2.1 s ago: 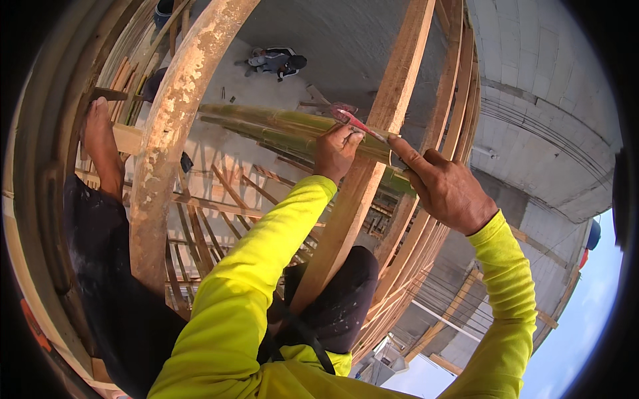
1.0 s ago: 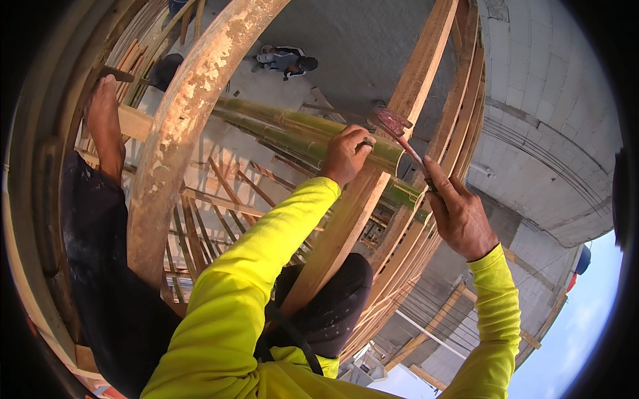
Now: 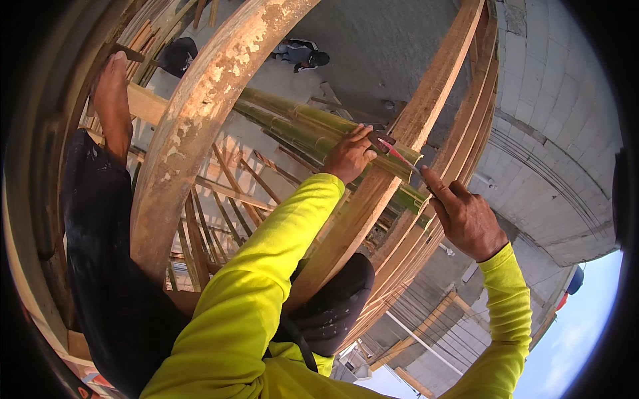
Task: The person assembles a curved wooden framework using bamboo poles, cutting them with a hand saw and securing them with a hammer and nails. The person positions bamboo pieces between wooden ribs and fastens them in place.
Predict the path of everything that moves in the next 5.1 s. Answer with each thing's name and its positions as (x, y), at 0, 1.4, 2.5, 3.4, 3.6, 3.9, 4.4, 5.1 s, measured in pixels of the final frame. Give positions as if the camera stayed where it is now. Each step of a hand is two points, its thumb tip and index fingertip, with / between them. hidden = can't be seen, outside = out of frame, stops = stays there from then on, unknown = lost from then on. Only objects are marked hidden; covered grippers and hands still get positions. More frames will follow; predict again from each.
red claw hammer with black and yellow grip: (414, 170) (419, 184) (422, 171) (415, 171) (415, 165) (420, 264) (326, 351) (280, 334)
left hand: (372, 154)/(374, 133) (374, 161)/(375, 139) (373, 156)/(374, 133) (366, 154)/(367, 131) (361, 159)/(364, 135) (315, 181)/(310, 161) (222, 206)/(216, 189) (177, 184)/(176, 157)
right hand: (441, 207)/(430, 166) (435, 215)/(434, 184) (438, 199)/(433, 165) (437, 200)/(429, 167) (431, 206)/(423, 175) (399, 281)/(408, 274) (308, 346)/(308, 344) (260, 321)/(262, 324)

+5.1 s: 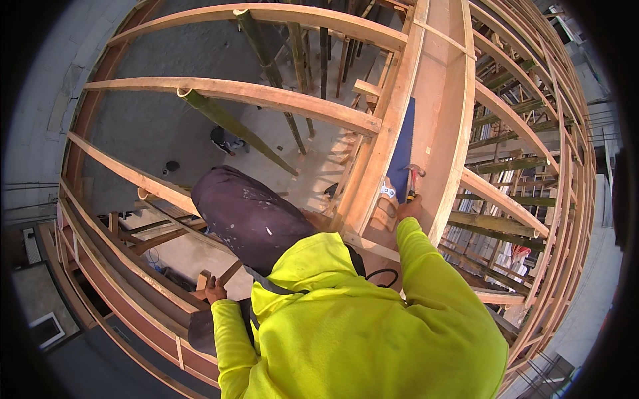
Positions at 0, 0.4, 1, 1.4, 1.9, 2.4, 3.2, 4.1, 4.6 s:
red claw hammer with black and yellow grip: (412, 190) (406, 201) (406, 201) (406, 201) hidden hidden hidden hidden hidden
blue hand saw with wooden handle: (398, 165) (398, 165) (420, 170) (368, 37) (166, 154) (180, 168) (165, 173) (169, 179) (180, 182)
left hand: (217, 278)/(213, 275) (222, 277)/(215, 275) (218, 272)/(211, 270) (217, 237)/(214, 237) (204, 205)/(209, 213) (207, 209)/(209, 216) (207, 223)/(214, 217) (217, 228)/(222, 220) (209, 227)/(216, 219)
right hand: (403, 203)/(415, 196) (375, 219)/(383, 202) (404, 206)/(409, 193) (402, 165)/(405, 143) (199, 123)/(199, 126) (216, 144)/(219, 150) (199, 167)/(201, 171) (207, 173)/(205, 173) (221, 168)/(216, 168)

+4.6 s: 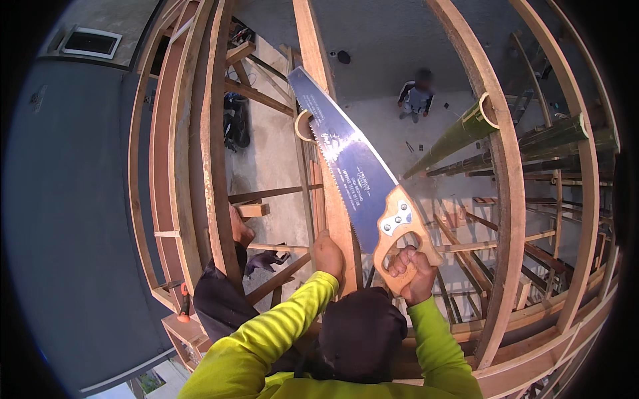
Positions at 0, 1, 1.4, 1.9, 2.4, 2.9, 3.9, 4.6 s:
blue hand saw with wooden handle: (361, 182) (346, 132) (344, 135) (352, 163) (364, 181) (343, 140) (355, 172) (340, 140)
right hand: (411, 251)/(405, 230) (385, 190)/(383, 184) (384, 190)/(382, 189) (399, 218)/(394, 223) (415, 235)/(412, 238) (387, 191)/(385, 195) (409, 230)/(404, 232) (386, 193)/(383, 193)

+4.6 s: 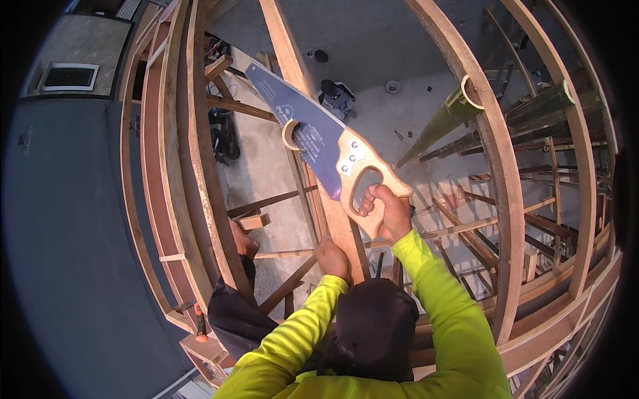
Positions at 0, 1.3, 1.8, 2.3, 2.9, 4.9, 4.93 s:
blue hand saw with wooden handle: (324, 147) (334, 165) (350, 178) (439, 165) (475, 201) (477, 348) (479, 347)
short curved bamboo end piece: (289, 135) (284, 141) (281, 165) (316, 278) hidden hidden hidden
left hand: (328, 239)/(340, 236) (282, 129)/(276, 138) (280, 161)/(278, 170) (322, 282)/(319, 290) (294, 257)/(300, 256) (233, 308)/(231, 297) (229, 309)/(227, 299)
right hand: (377, 191)/(375, 192) (388, 206)/(386, 206) (415, 231)/(411, 225) (482, 283)/(484, 281) (493, 327)/(494, 318) (490, 340)/(509, 332) (495, 336)/(512, 328)

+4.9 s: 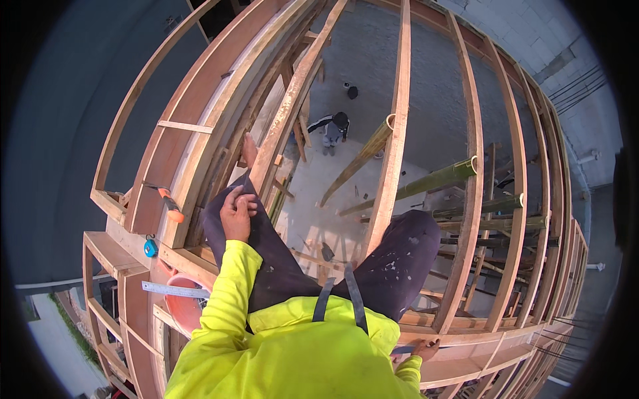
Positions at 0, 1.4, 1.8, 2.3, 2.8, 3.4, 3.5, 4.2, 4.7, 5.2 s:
hatchet with orange and black handle: (170, 202) (173, 194) (167, 222) (169, 217) (168, 220) (149, 256) (154, 281) (199, 353) (199, 345) (189, 342)
left hand: (244, 194)/(243, 185) (179, 188)/(185, 190) (175, 229)/(173, 236) (167, 224)/(167, 233) (166, 224)/(167, 229) (160, 275)/(153, 266) (170, 303)/(159, 293) (200, 381)/(197, 369) (196, 374)/(193, 367) (181, 367)/(173, 359)
right hand: (425, 340)/(440, 338) outside outside outside outside outside outside outside outside outside

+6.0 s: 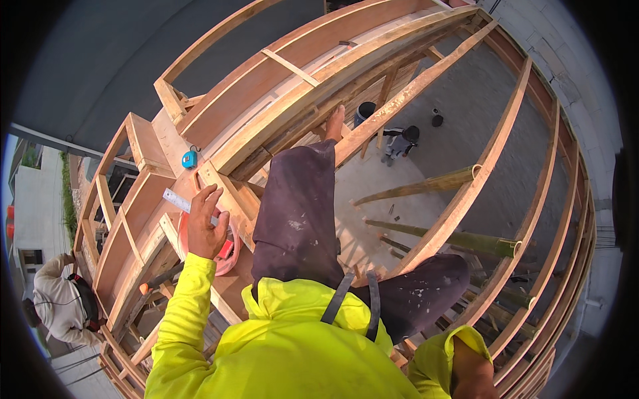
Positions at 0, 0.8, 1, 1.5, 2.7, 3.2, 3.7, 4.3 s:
left hand: (225, 216)/(221, 191) (359, 164)/(352, 135) (349, 161)/(343, 133) (355, 161)/(346, 136) stops

